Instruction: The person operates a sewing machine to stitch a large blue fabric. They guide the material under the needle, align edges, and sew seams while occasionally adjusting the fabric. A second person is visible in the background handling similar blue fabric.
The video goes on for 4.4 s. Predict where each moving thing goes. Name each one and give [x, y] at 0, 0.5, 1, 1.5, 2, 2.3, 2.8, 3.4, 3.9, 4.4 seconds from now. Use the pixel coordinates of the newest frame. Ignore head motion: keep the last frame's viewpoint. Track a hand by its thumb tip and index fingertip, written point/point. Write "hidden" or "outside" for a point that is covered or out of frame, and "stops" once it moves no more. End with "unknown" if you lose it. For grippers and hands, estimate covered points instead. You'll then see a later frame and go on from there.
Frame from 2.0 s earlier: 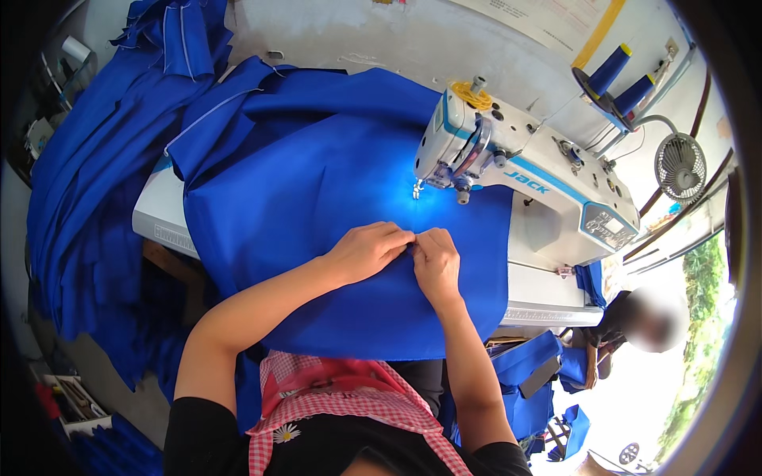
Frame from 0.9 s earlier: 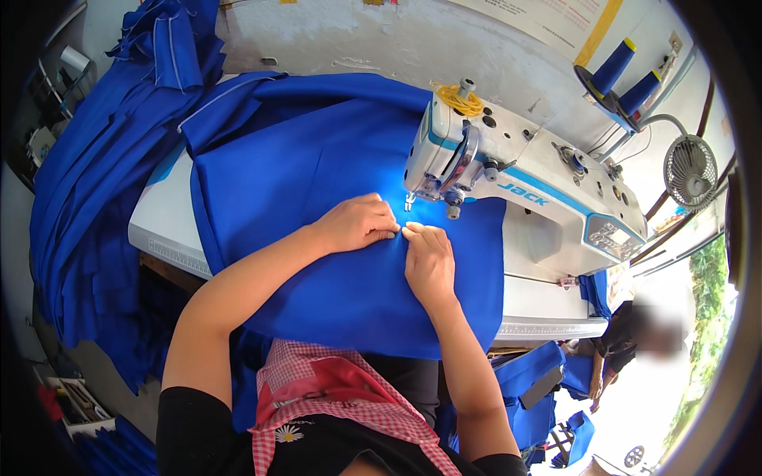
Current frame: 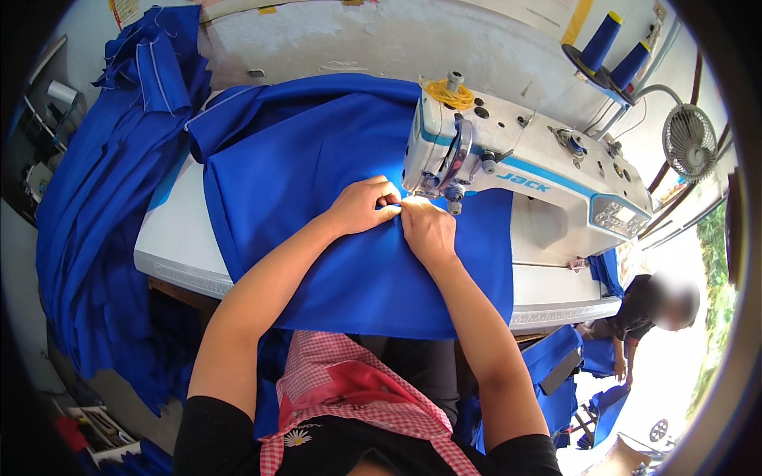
large blue fabric garment panel: [351, 200] [351, 197] [348, 201] [352, 206] [359, 199] [363, 196] [357, 196] [328, 261] [324, 245] [325, 245]
left hand: [395, 209]/[393, 202] [385, 213]/[391, 212] [383, 231]/[391, 220] [406, 240]/[403, 221] [408, 225]/[403, 206] [426, 260]/[411, 242] [241, 177]/[229, 175] [294, 276]/[302, 253] [372, 250]/[388, 230] [389, 269]/[395, 261]
right hand: [406, 208]/[406, 208] [397, 230]/[399, 226] [361, 292]/[362, 290] [407, 297]/[409, 295] [361, 305]/[365, 292] [449, 302]/[449, 299] [441, 290]/[440, 288] [417, 345]/[415, 329] [480, 307]/[491, 284] [411, 275]/[408, 270]

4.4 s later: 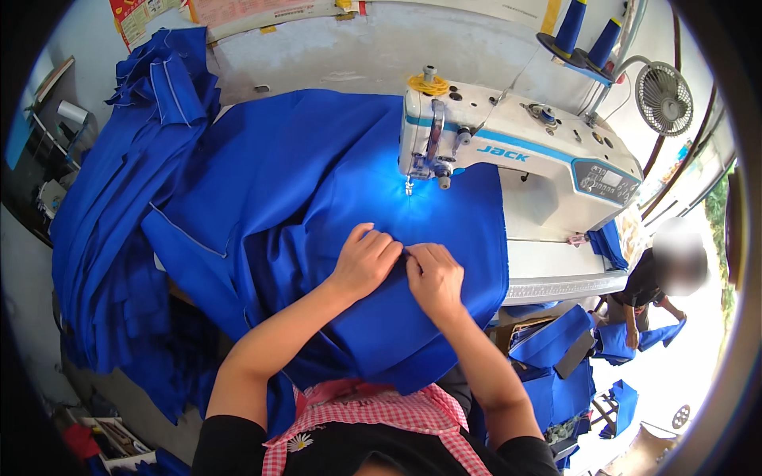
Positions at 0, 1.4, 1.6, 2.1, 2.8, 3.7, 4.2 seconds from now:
large blue fabric garment panel: [333, 232] [328, 232] [329, 228] [329, 214] [329, 219] [336, 231] [399, 223]
left hand: [393, 252]/[398, 243] [397, 257]/[408, 241] [396, 251]/[408, 234] [398, 215]/[404, 202] [381, 253]/[387, 250] [260, 271]/[248, 237] [397, 159]/[405, 138]
right hand: [415, 256]/[411, 251] [425, 246]/[414, 233] [426, 240]/[414, 226] [429, 205]/[421, 202] [438, 254]/[436, 243] [430, 169]/[437, 146] [558, 289]/[555, 276]

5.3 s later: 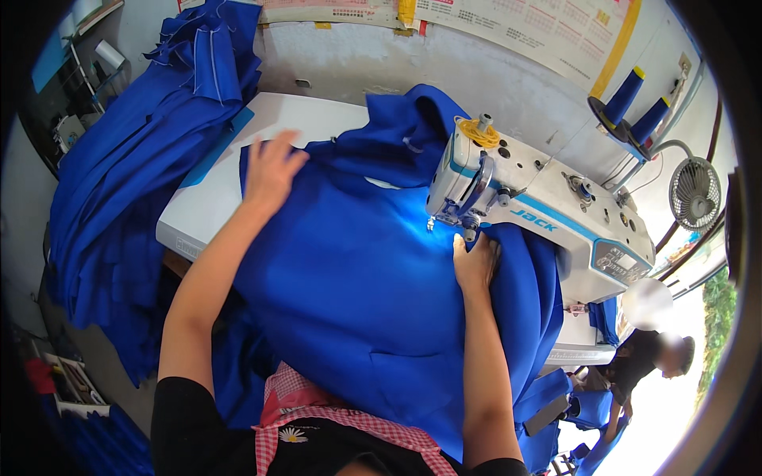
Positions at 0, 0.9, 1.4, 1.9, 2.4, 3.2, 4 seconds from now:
large blue fabric garment panel: [387, 274] [413, 278] [433, 302] [421, 295] [409, 280] [402, 280] [394, 283]
small blue fabric pocket piece: hidden hidden hidden hidden [591, 407] [376, 285] [367, 317]
left hand: [293, 164]/[300, 154] [389, 207]/[383, 182] [397, 316]/[417, 290] [409, 333]/[427, 308] [398, 302]/[407, 287] [376, 217]/[391, 219] [345, 272]/[350, 257]
right hand: [456, 238]/[482, 227] [493, 310]/[499, 312] [518, 390]/[523, 387] [520, 455]/[520, 458] [574, 411]/[584, 405] [398, 307]/[415, 296] [407, 299]/[414, 285]

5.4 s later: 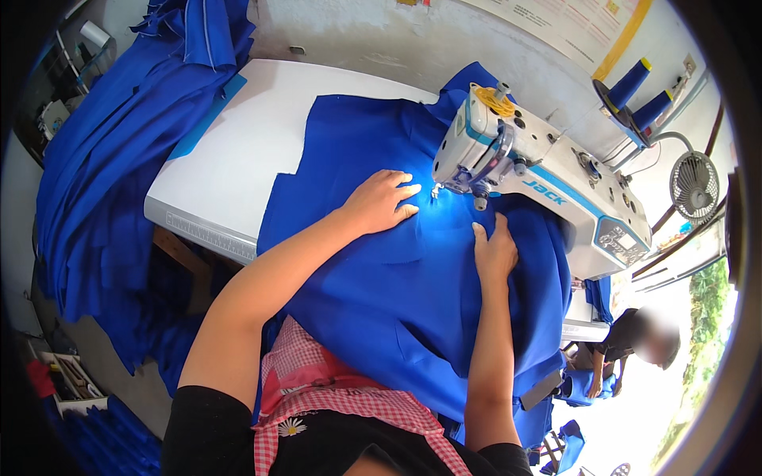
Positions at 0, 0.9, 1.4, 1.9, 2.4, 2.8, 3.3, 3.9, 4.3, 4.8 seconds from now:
large blue fabric garment panel: [417, 244] [419, 253] [421, 262] [421, 261] [420, 254] [421, 231] [422, 229] [420, 239] [411, 226] [426, 222]
small blue fabric pocket piece: [383, 226] [385, 236] [379, 241] [381, 230] [379, 217] [387, 184] [394, 167] [393, 178] [389, 176] [392, 183]
left hand: [414, 213]/[415, 190] [419, 229]/[429, 210] [408, 279]/[423, 261] [417, 265]/[421, 260] [401, 272]/[407, 263] [411, 227]/[415, 220] [416, 202]/[412, 197] [402, 232]/[411, 216] [418, 222]/[417, 209] [408, 216]/[424, 207]
right hand: [477, 231]/[497, 219] [453, 269]/[464, 244] [416, 299]/[416, 295] [430, 252]/[427, 251] [424, 268]/[419, 256] [435, 228]/[429, 220] [421, 202]/[422, 200] [515, 279]/[523, 248] [498, 205]/[500, 193] [439, 289]/[442, 281]

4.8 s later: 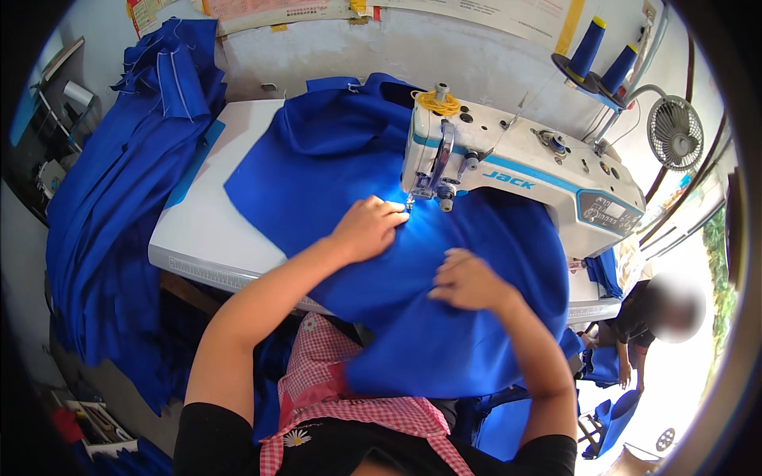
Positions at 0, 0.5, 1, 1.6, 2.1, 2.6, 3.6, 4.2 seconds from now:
large blue fabric garment panel: [411, 232] [418, 240] [403, 238] [404, 234] [407, 231] [406, 228] [402, 212] [397, 211]
small blue fabric pocket piece: [371, 200] [369, 229] [371, 235] [370, 239] [370, 235] [367, 234] [370, 188] [363, 205]
left hand: [392, 229]/[407, 217] [372, 230]/[362, 205] [373, 225]/[375, 216] [408, 283]/[417, 259] [406, 262]/[411, 250] [396, 264]/[398, 256] [398, 214]/[392, 210] [391, 245]/[396, 227]
right hand: [433, 295]/[436, 287] [412, 244]/[411, 240] [436, 252]/[420, 223] [426, 273]/[424, 271] [421, 247]/[414, 246] [414, 264]/[409, 252] [404, 214]/[405, 213] [504, 268]/[502, 245]

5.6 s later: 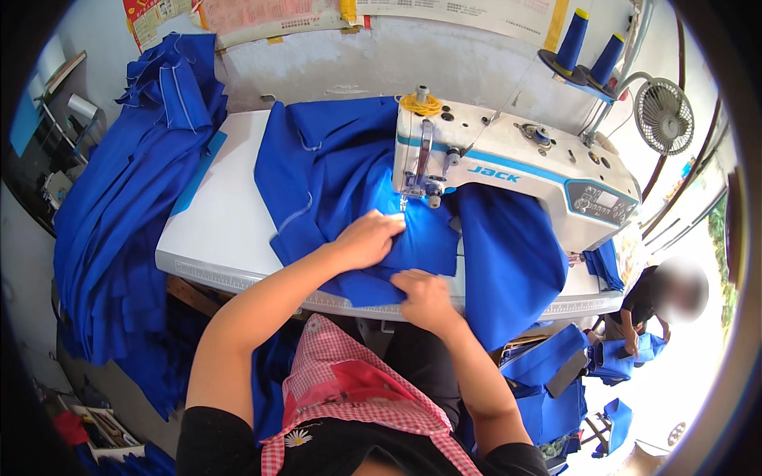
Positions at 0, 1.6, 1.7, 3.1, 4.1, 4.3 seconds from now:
large blue fabric garment panel: [393, 208] [332, 219] [331, 219] [321, 217] [327, 208] [324, 224]
left hand: [387, 233]/[402, 222] [394, 267]/[399, 258] [397, 269]/[401, 261] [387, 255]/[399, 248] [387, 241]/[395, 237] [387, 255]/[395, 252]
right hand: [404, 295]/[393, 284] [416, 265]/[413, 259] [415, 265]/[413, 261] [421, 312]/[413, 301] [421, 288]/[416, 280] [421, 313]/[417, 304]

